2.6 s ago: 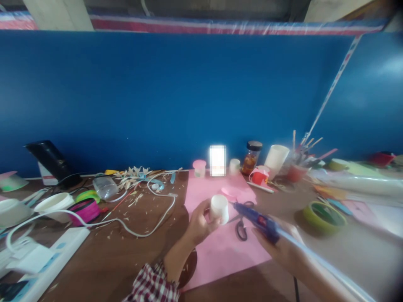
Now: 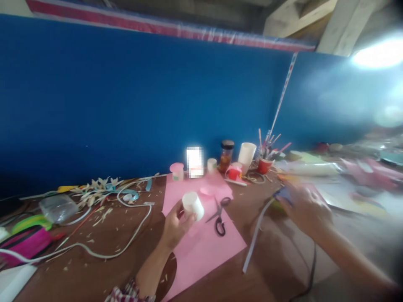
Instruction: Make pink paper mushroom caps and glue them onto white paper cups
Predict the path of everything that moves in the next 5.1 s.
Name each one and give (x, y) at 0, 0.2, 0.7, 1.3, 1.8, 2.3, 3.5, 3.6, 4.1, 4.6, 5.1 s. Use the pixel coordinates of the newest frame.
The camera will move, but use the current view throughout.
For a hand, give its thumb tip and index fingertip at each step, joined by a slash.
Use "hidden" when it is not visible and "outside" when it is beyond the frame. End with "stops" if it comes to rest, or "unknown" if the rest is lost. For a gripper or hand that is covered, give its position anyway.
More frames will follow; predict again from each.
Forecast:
white paper cup: (193, 206) (192, 206) (190, 206) (190, 212) (191, 215) (193, 216) (188, 219) stops
pink paper mushroom cap: (207, 191) (207, 191) (201, 186) (197, 197) (190, 203) (192, 205) (187, 207) stops
left hand: (195, 214)/(192, 200) (194, 214)/(191, 200) (192, 212)/(185, 198) (194, 216)/(174, 191) (196, 215)/(180, 191) (197, 215)/(183, 192) (199, 220)/(176, 192) stops
right hand: (279, 195)/(283, 183) (243, 196)/(239, 189) (208, 186)/(208, 184) (204, 195)/(208, 194) (201, 198)/(207, 195) (202, 200)/(208, 195) (192, 222)/(183, 202) (192, 222)/(185, 201) (191, 224)/(186, 199) (188, 227)/(185, 199) (187, 228)/(184, 200)

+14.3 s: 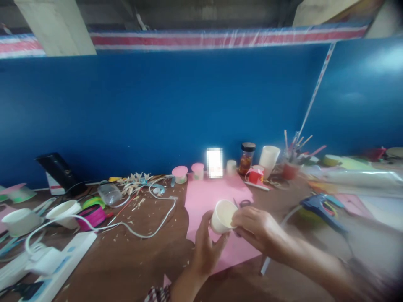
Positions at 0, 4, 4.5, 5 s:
left hand: (228, 232)/(218, 213) (224, 226)/(217, 210) (206, 215)/(203, 204) (207, 215)/(202, 203)

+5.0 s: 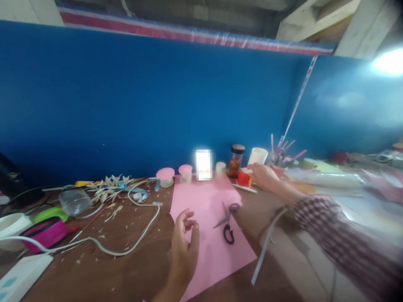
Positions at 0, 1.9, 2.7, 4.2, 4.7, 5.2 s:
red paper cup: (245, 177) (187, 224) (179, 210) (171, 227) (184, 225) (184, 228)
white pen: (246, 188) (243, 182) (238, 223) (241, 227) (243, 237) (243, 238)
left hand: (195, 225)/(189, 211) (192, 221)/(175, 206) (181, 208)/(171, 195) (171, 226)/(165, 212) (188, 225)/(182, 213) (168, 220)/(162, 205)
right hand: (246, 177)/(246, 172) (243, 181)/(242, 176) (239, 237)/(231, 230) (242, 248)/(233, 234) (243, 263)/(236, 245) (241, 263)/(235, 246)

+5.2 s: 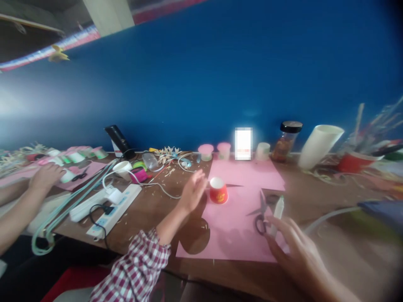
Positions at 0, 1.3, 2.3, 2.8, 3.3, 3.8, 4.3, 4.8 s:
white pen: (277, 214) (274, 215) (273, 216) (270, 216) (270, 217) (269, 217) (268, 215) (266, 218)
left hand: (205, 181)/(202, 170) (210, 198)/(210, 177) (223, 204)/(206, 179) (214, 217)/(210, 202) (221, 239)/(220, 218) (210, 210)/(203, 193) (222, 196)/(211, 181) (221, 197)/(210, 184)
right hand: (270, 234)/(266, 218) (267, 235)/(265, 221) (268, 236)/(264, 221) (266, 236)/(262, 221) (266, 238)/(261, 222) (264, 236)/(260, 222) stops

